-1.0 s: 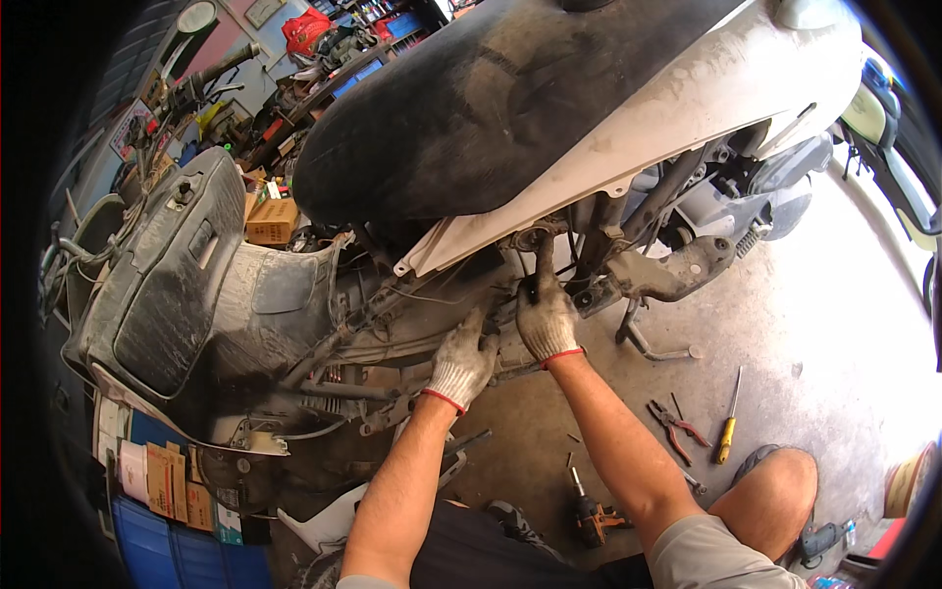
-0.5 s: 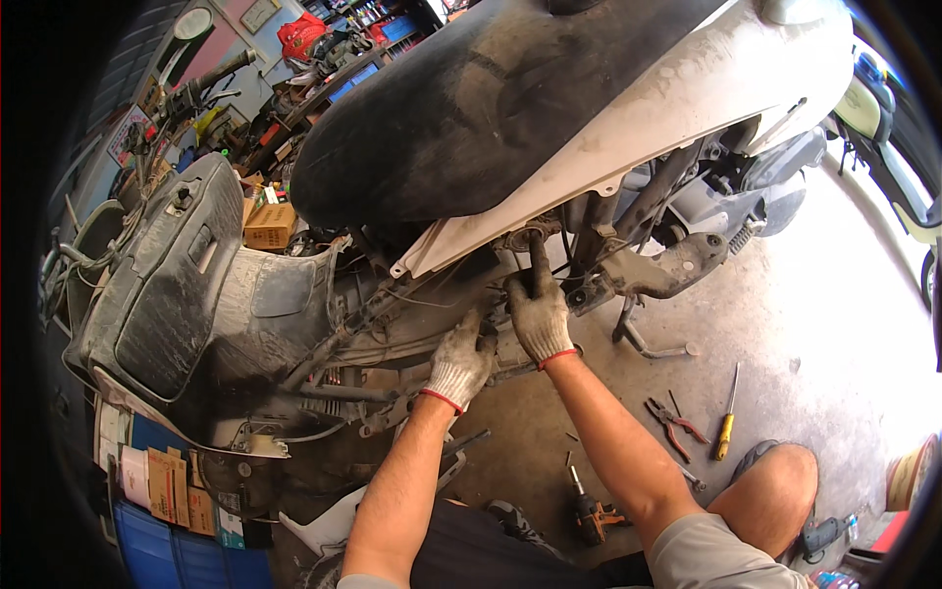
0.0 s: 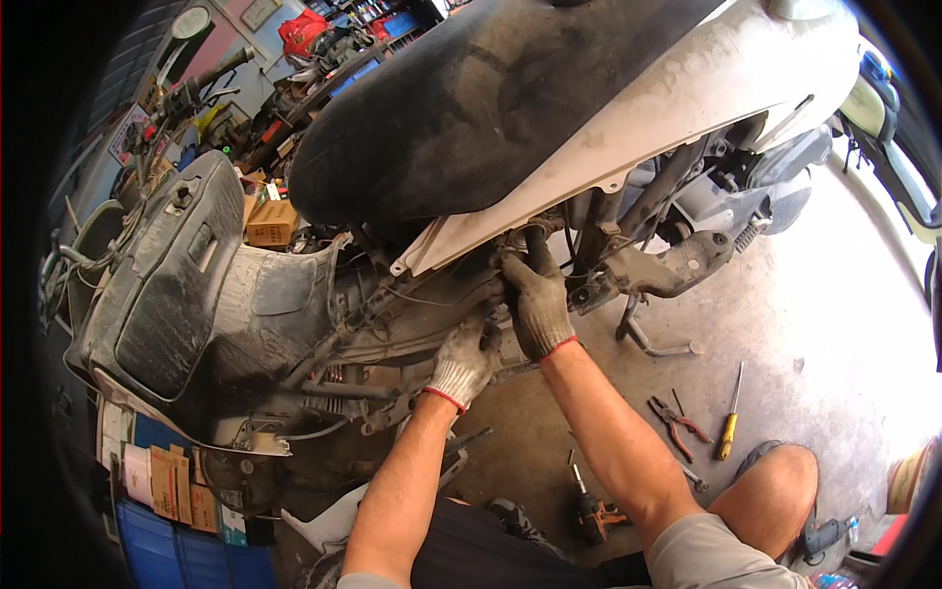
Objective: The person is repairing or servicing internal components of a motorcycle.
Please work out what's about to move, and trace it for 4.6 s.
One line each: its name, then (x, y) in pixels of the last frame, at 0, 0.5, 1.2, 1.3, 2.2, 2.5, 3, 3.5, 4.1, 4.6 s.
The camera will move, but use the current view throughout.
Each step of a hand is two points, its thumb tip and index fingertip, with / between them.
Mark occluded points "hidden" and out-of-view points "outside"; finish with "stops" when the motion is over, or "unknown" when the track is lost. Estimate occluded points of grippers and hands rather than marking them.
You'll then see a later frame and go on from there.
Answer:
left hand: (495, 336)/(482, 308) (497, 335)/(488, 308) (495, 339)/(479, 313) (493, 341)/(477, 315) (493, 337)/(482, 312) (501, 313)/(494, 283) (553, 287)/(537, 231) (566, 276)/(539, 225) (573, 273)/(541, 218) (572, 273)/(549, 221)
right hand: (507, 258)/(511, 233) (495, 274)/(530, 230) (524, 291)/(546, 233) (526, 289)/(548, 235) (547, 262)/(530, 245) (526, 340)/(518, 326) (703, 396)/(694, 375) (758, 420)/(748, 401) (747, 421)/(736, 407) (753, 422)/(740, 407)

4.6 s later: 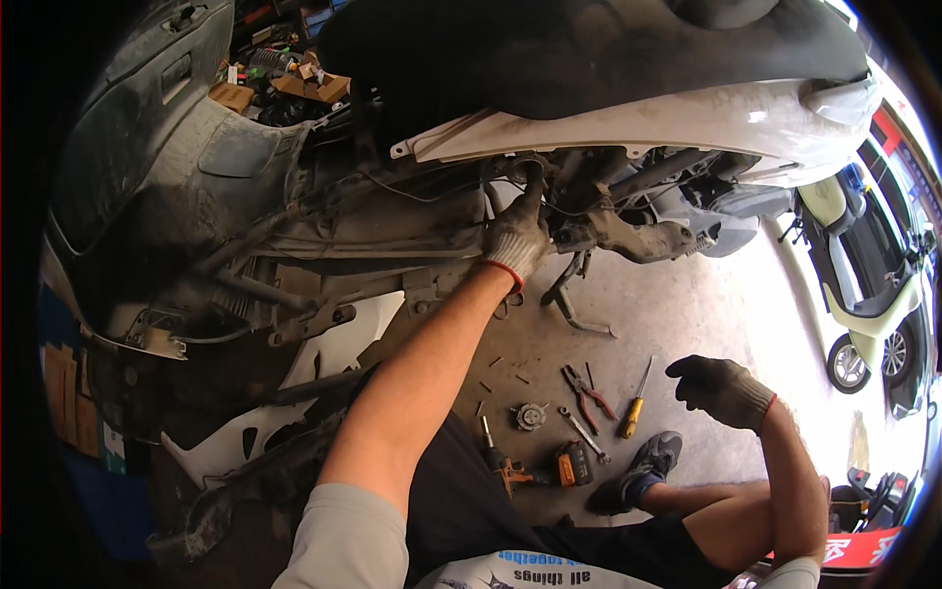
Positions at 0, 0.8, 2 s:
left hand: (539, 223)/(535, 169) (502, 226)/(506, 176) (533, 225)/(522, 167)

